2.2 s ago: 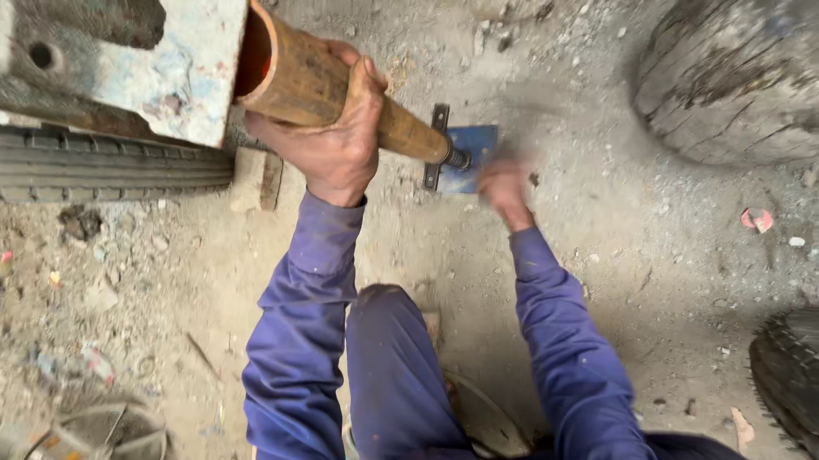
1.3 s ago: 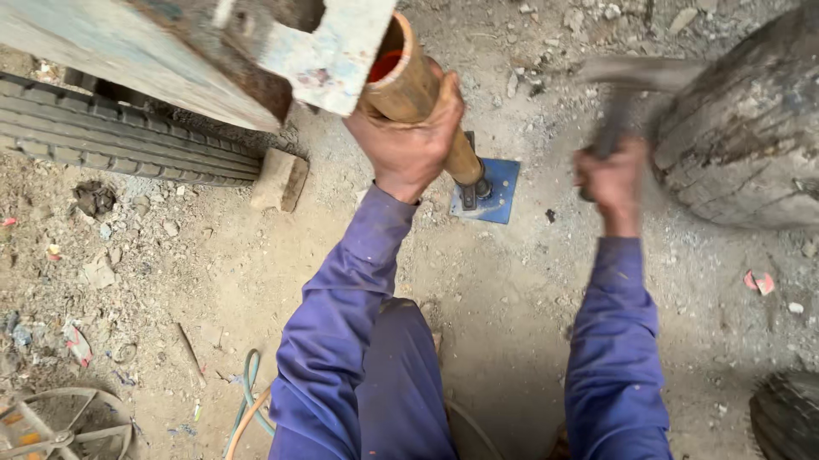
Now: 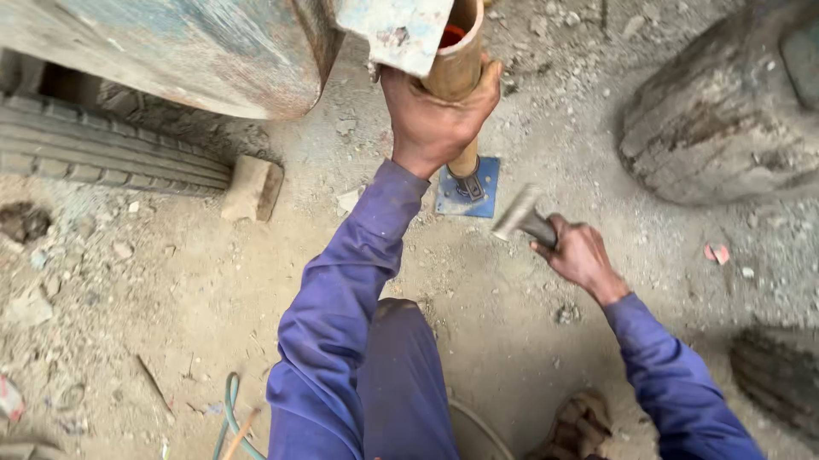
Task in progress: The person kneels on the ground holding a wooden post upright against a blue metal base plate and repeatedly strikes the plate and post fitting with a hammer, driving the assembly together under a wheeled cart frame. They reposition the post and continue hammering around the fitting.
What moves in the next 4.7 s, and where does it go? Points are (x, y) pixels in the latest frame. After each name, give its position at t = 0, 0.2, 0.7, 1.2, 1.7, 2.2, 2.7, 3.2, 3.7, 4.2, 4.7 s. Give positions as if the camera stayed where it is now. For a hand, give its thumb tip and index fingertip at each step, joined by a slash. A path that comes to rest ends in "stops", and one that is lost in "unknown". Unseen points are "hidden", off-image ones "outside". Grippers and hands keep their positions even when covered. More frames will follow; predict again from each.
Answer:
steel hammer: (531, 224) (481, 269) (483, 239) (536, 164) (437, 328) (441, 316) (428, 319) (440, 335) (457, 315) (484, 288) (495, 259)
brown post with screw fitting and blue base plate: (457, 115) (461, 122) (476, 117) (468, 113) (470, 111) (468, 116) (465, 117) (468, 117) (472, 112) (473, 108) (475, 103)
left hand: (502, 68)/(480, 41) (514, 75)/(495, 53) (533, 78)/(505, 65) (515, 76)/(488, 32) (516, 82)/(492, 50) (508, 75)/(463, 44) (514, 86)/(480, 69) (521, 85)/(482, 58) (518, 87)/(480, 34) (515, 89)/(481, 30) (522, 88)/(490, 28)
right hand: (530, 244)/(544, 227) (500, 291)/(507, 277) (510, 253)/(507, 242) (539, 207)/(554, 197) (481, 301)/(481, 298) (483, 301)/(475, 297) (469, 300)/(472, 298) (484, 305)/(491, 302) (490, 281)/(489, 269) (511, 268)/(506, 257) (502, 286)/(508, 276)

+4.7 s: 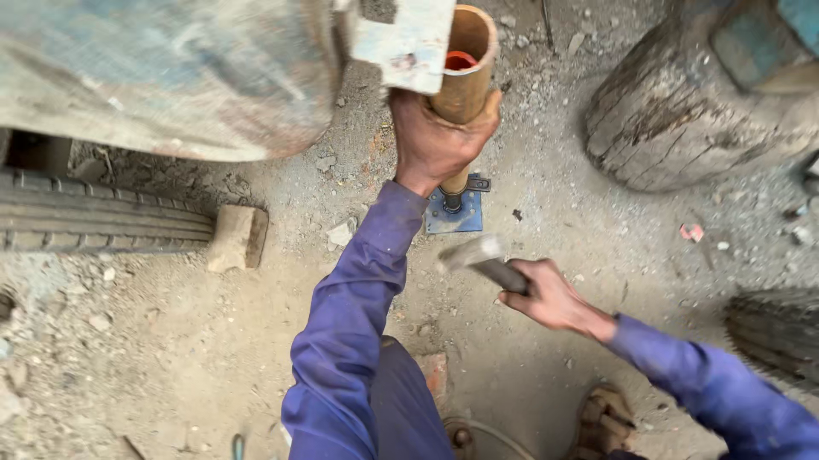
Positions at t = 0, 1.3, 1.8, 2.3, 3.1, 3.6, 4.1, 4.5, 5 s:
steel hammer: (493, 268) (576, 234) (559, 174) (518, 250) (479, 292) (496, 266) (516, 265) (512, 177) (484, 209)
brown post with screw fitting and blue base plate: (458, 121) (481, 109) (484, 109) (446, 132) (441, 126) stops
left hand: (499, 103)/(463, 54) (533, 107)/(520, 80) (526, 102)/(512, 87) (492, 92)/(460, 75) (475, 103)/(428, 71) (469, 110)/(432, 74) (463, 110)/(431, 82) (469, 105)/(437, 71) (466, 114)/(440, 75)
right hand: (504, 293)/(507, 283) (548, 225)/(556, 218) (523, 224)/(527, 212) (525, 252)/(526, 244) (494, 281)/(501, 275) (505, 253)/(519, 255) (508, 240)/(521, 247) (507, 187)/(513, 183) (497, 229)/(500, 219)

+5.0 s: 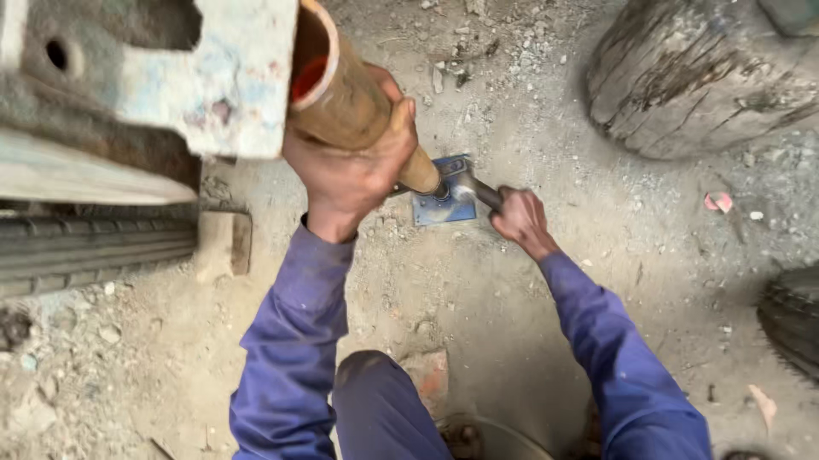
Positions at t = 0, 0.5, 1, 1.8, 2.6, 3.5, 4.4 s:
steel hammer: (477, 192) (478, 188) (478, 185) (506, 185) (548, 247) (702, 172) (526, 111)
brown post with screw fitting and blue base plate: (380, 134) (379, 136) (371, 136) (381, 126) (357, 136) (357, 132) (372, 132)
left hand: (414, 112)/(369, 67) (416, 114)/(373, 76) (410, 115)/(338, 68) (406, 111)/(362, 75) (389, 111)/(308, 64) (394, 107)/(315, 62) (401, 111)/(345, 64)
right hand: (493, 212)/(496, 200) (490, 198)/(492, 191) (478, 193)/(484, 190) (503, 212)/(510, 200) (477, 225)/(486, 217) (593, 186)/(595, 188) (516, 156)/(522, 153)

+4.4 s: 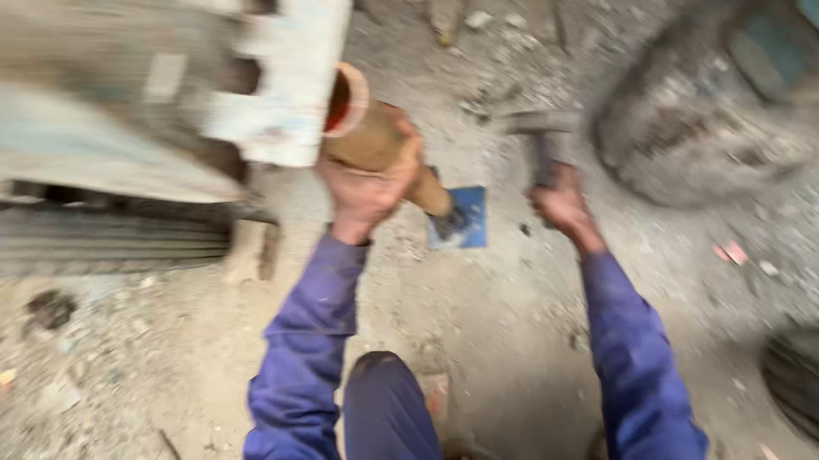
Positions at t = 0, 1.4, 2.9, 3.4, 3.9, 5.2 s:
steel hammer: (543, 151) (546, 268) outside outside (643, 451) (644, 423)
brown post with screw fitting and blue base plate: (398, 160) (475, 141) (386, 189) (386, 189) (386, 189) (421, 144)
left hand: (422, 143)/(378, 103) (480, 130)/(468, 141) (680, 233)/(620, 159) unknown
right hand: (531, 191)/(537, 189) (522, 299)/(533, 291) outside outside outside outside/(632, 440)

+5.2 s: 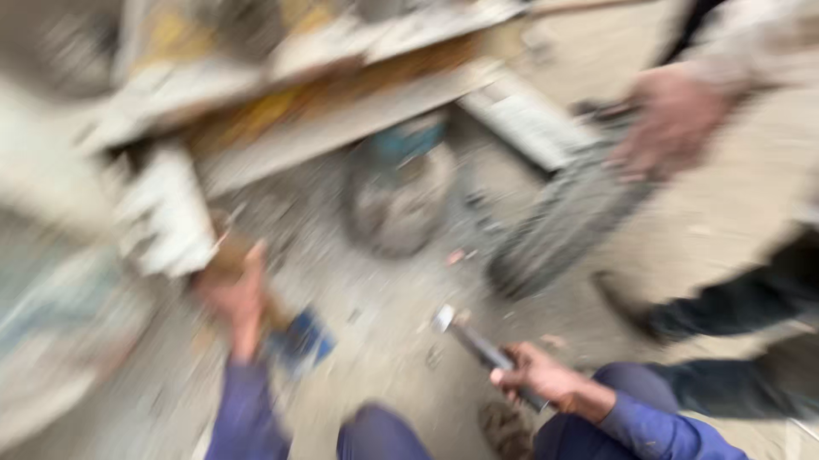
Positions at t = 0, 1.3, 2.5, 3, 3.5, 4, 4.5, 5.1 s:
steel hammer: (479, 345) (299, 260) (331, 298) (326, 275) (335, 257) (338, 217) (342, 207) hidden
brown post with screw fitting and blue base plate: (250, 289) (255, 280) (216, 325) (245, 321) (263, 307) (300, 263) (300, 252) (297, 258)
left hand: (262, 243)/(221, 235) (261, 251)/(235, 245) (241, 273)/(187, 272) (258, 280)/(225, 272) (275, 274)/(245, 267) (272, 260)/(270, 244) (298, 240)/(266, 227) (292, 245)/(255, 231)
right hand: (491, 377)/(485, 363) (294, 302)/(301, 304) (332, 324)/(332, 318) (322, 291)/(328, 270) (325, 263)/(324, 266) (332, 246)/(333, 248) (341, 219)/(334, 232) (320, 260)/(319, 265)

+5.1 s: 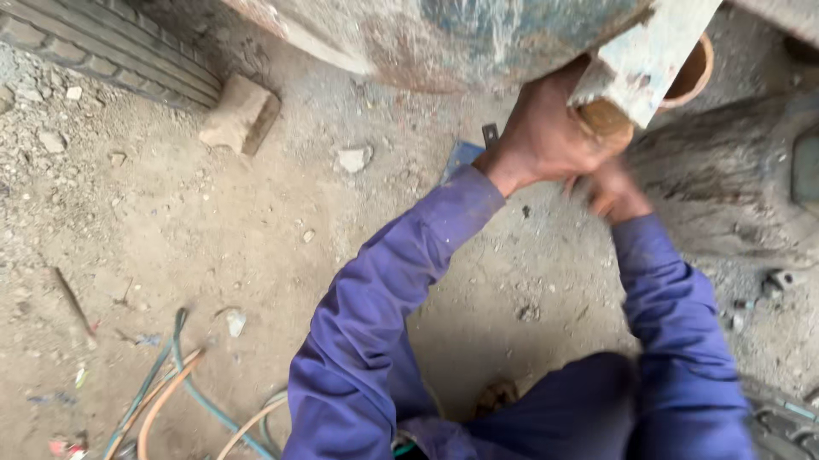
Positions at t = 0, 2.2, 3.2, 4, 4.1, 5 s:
steel hammer: hidden (543, 222) (471, 334) (519, 272) (520, 226) (554, 204)
brown post with screw fitting and blue base plate: (591, 128) (611, 134) (606, 133) stops
left hand: (629, 131)/(628, 64) (690, 134)/(692, 104) (659, 125)/(659, 89) (662, 155)/(667, 114) (652, 156)/(658, 115) (654, 141)/(648, 88)
right hand: (590, 144)/(581, 145) (556, 243)/(575, 244) (507, 300)/(521, 302) (551, 246)/(555, 251) (549, 238)/(554, 232) (566, 223)/(575, 225)

